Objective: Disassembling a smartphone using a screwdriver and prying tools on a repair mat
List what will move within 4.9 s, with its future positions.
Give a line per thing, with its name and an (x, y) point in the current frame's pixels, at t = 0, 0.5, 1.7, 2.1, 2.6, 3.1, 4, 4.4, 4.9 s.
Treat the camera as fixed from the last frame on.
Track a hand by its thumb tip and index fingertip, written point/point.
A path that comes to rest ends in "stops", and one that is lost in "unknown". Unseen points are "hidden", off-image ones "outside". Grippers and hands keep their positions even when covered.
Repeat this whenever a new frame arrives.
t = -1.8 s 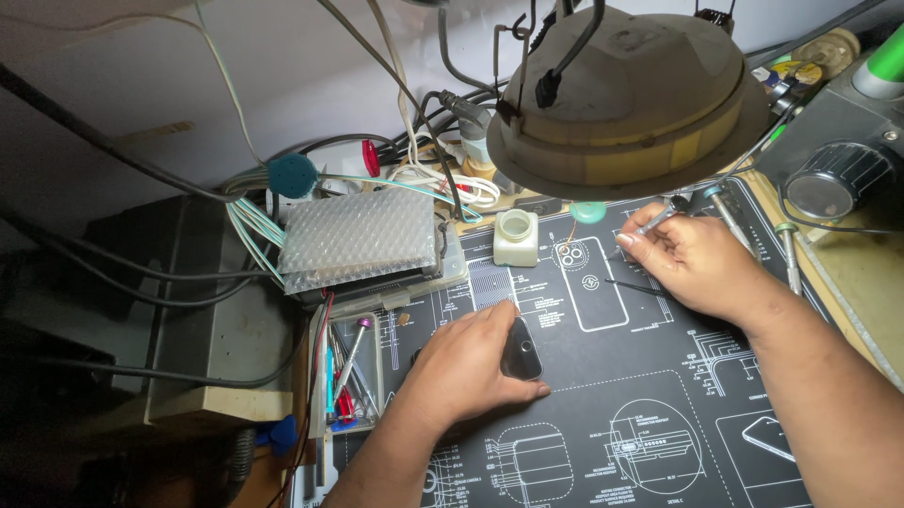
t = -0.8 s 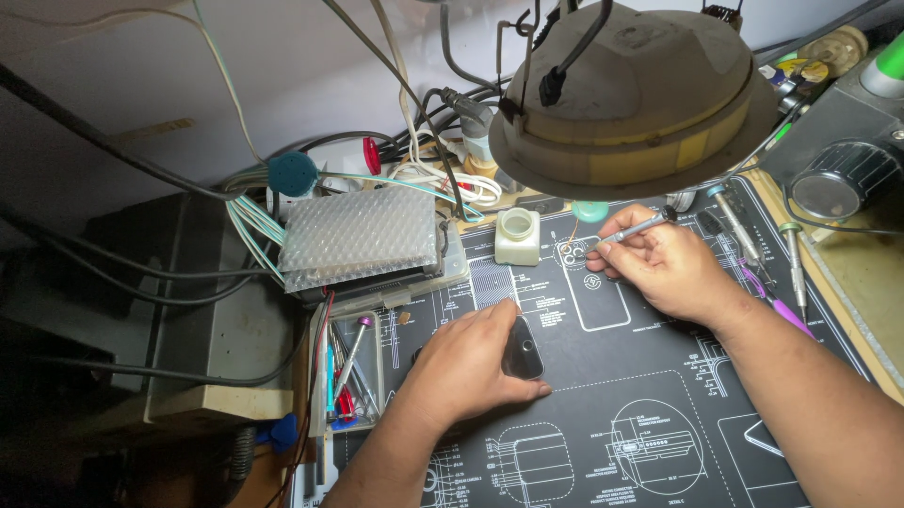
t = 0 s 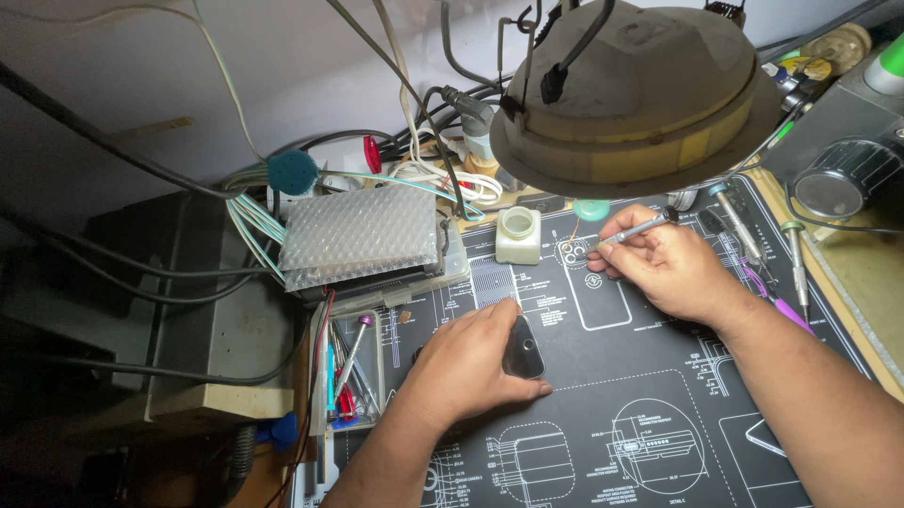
gray iPhone with black screen: (518, 347) (518, 347) (511, 310) (512, 311) (513, 312) (513, 311) (517, 315) (520, 315) (535, 327)
silver precision screwdriver: (631, 231) (635, 233) (634, 304) (635, 304) (628, 290) (620, 280) (624, 275) (629, 278) (638, 282)
left hand: (548, 392)/(508, 338) (547, 391)/(506, 340) (549, 326)/(494, 286) (550, 325)/(494, 286) (551, 327)/(496, 287) (549, 330)/(496, 287) (553, 330)/(502, 284) (554, 328)/(503, 283) (545, 338)/(522, 303)
right hand: (607, 248)/(606, 242) (609, 247)/(607, 242) (607, 320)/(583, 298) (604, 319)/(580, 300) (600, 304)/(582, 291) (597, 294)/(577, 287) (606, 289)/(587, 282) (607, 292)/(587, 287) (605, 299)/(590, 301)

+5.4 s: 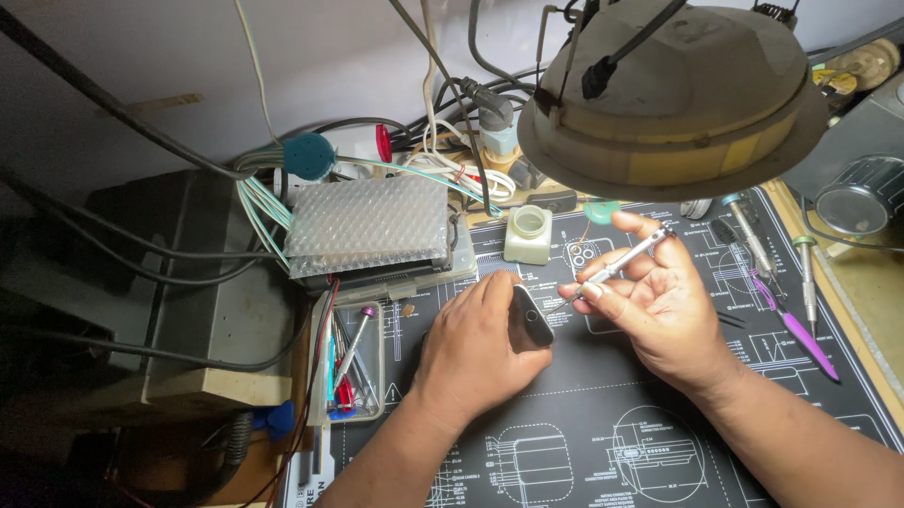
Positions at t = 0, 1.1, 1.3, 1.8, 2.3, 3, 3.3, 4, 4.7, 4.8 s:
gray iPhone with black screen: (525, 322) (513, 341) stops
silver precision screwdriver: (614, 267) (603, 312) stops
left hand: (539, 346)/(515, 302) (543, 387)/(504, 330) stops
right hand: (595, 292)/(614, 221) (607, 321)/(608, 319) (599, 306)/(639, 332) (604, 328)/(600, 311) (598, 314)/(628, 333) (598, 322)/(606, 328) (601, 331)/(597, 317) (594, 316)/(615, 335) (595, 332)/(599, 327) (595, 331)/(599, 328)

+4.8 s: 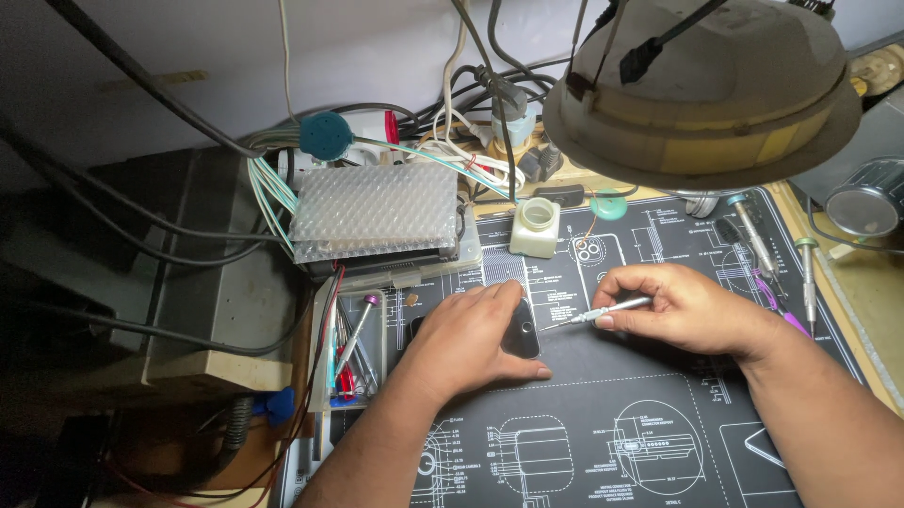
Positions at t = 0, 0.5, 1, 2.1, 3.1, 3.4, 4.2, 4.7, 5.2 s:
gray iPhone with black screen: (517, 332) (516, 332) (517, 334) (521, 336) (527, 341) (528, 338) (537, 332) (454, 331) (447, 332)
silver precision screwdriver: (606, 310) (604, 311) (603, 314) (589, 333) (590, 339) (605, 337) (610, 332) (606, 343) (661, 291)
left hand: (547, 378)/(509, 319) (547, 377)/(509, 319) (547, 378)/(510, 319) (547, 380)/(511, 321) (549, 389)/(516, 328) (551, 387)/(514, 324) (569, 380)/(529, 315) (591, 372)/(547, 318) (565, 323)/(541, 320)
right hand: (600, 324)/(604, 322) (597, 318)/(601, 323) (592, 325)/(602, 325) (590, 339)/(584, 342) (592, 344)/(592, 349) (590, 354)/(593, 341) (598, 356)/(593, 328) (611, 357)/(610, 342) (655, 301)/(644, 287)

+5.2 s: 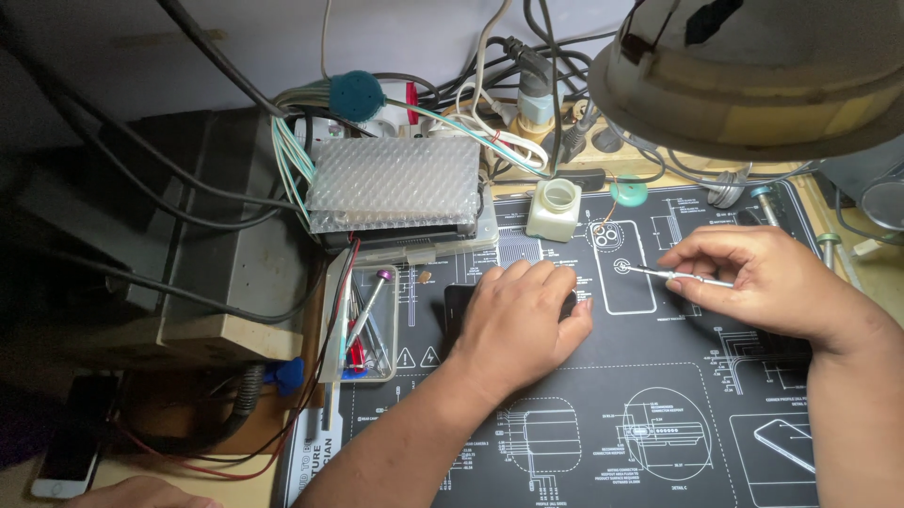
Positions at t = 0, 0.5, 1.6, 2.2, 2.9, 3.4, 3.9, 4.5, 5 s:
gray iPhone with black screen: (460, 310) (552, 312) (598, 351) (592, 346) (544, 350) stops
silver precision screwdriver: (685, 277) (685, 249) (691, 258) stops
left hand: (583, 305)/(559, 302) (560, 321)/(553, 290) (611, 379)/(583, 337) (612, 379)/(585, 324) (482, 288)/(473, 287) (494, 275)/(469, 275) (491, 286)/(491, 290) (480, 300)/(511, 270) (483, 308)/(486, 304)
right hand: (675, 289)/(663, 274) (687, 258)/(673, 239) (674, 320)/(685, 315) (701, 315)/(711, 314) (742, 385)/(727, 363) (731, 390)/(766, 382) (616, 311)/(592, 288) (582, 290)/(539, 275) (560, 281)/(514, 257)

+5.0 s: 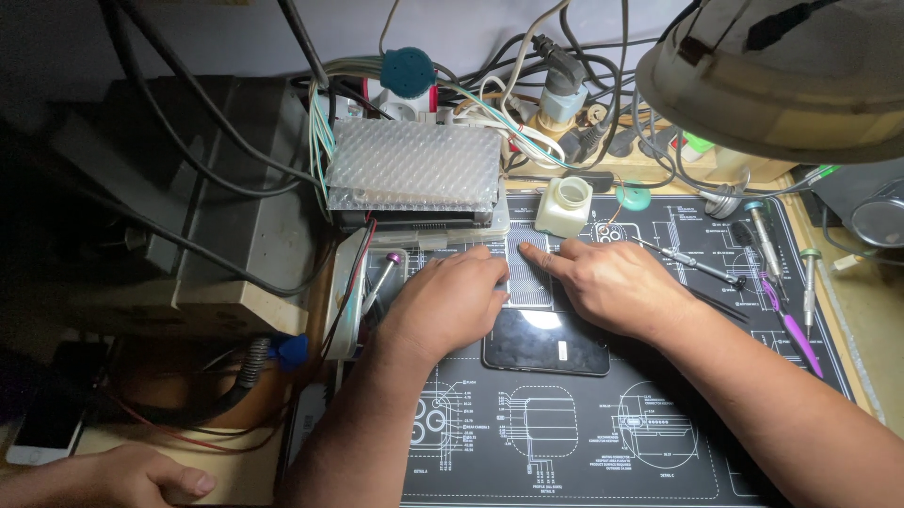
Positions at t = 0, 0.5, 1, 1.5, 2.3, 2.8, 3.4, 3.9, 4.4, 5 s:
gray iPhone with black screen: (545, 341) (548, 339) (568, 344) (596, 333) (586, 313) (578, 309) (583, 309) (587, 308) stops
purple-handled toothbrush: (780, 308) (780, 308) (770, 289) (731, 299) (662, 355) (640, 341) (664, 339) (641, 352) (603, 341) (572, 413)
left hand: (493, 295)/(494, 292) (510, 370)/(499, 311) (530, 345)/(522, 327) (548, 338)/(552, 324) (556, 335)/(557, 328) (554, 333)/(541, 334) (556, 333)/(524, 341) (556, 335)/(548, 320) (555, 333)/(530, 341) (558, 339)/(533, 348)
right hand: (568, 275)/(525, 248) (572, 271)/(534, 252) (775, 297)/(800, 308) (739, 326)/(758, 329) (710, 396)/(669, 362) (663, 400)/(646, 343) (692, 376)/(678, 338) (655, 403)/(643, 351) (625, 419)/(609, 340) (608, 497)/(581, 417)

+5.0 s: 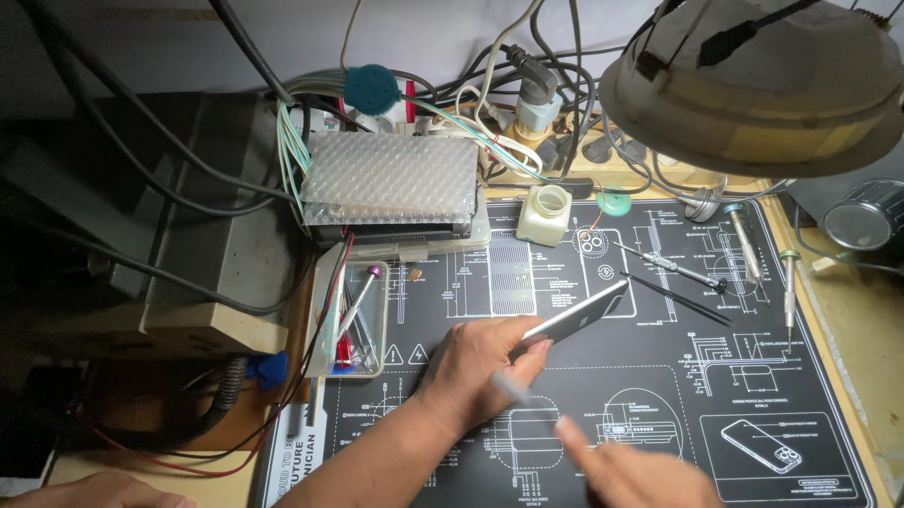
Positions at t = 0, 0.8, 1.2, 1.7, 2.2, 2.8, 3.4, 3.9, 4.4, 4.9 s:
gray iPhone with black screen: (572, 315) (575, 323) (574, 326) (564, 331) (573, 339) (570, 337) (568, 339) (572, 336) (571, 336) (563, 326)
purple-handled toothbrush: (557, 422) (639, 357) (595, 380) (685, 363) (695, 340) (587, 386) (639, 354) (599, 383) (623, 361) (710, 333)
left hand: (538, 348)/(514, 358) (541, 351)/(555, 333) (541, 354)/(536, 356) (500, 345)/(563, 329) (554, 386)/(545, 285) (555, 385)/(547, 308) (558, 386)/(543, 308) (559, 386)/(545, 307) (560, 386)/(548, 310) (544, 343)/(548, 308)
right hand: (595, 506)/(566, 425) (660, 414)/(649, 359) (631, 439)/(601, 381) (687, 400)/(686, 352) (710, 374)/(694, 333) (615, 435)/(589, 383) (649, 393)/(639, 344) (628, 439)/(604, 382) (642, 417)/(625, 357) (721, 362)/(707, 322)

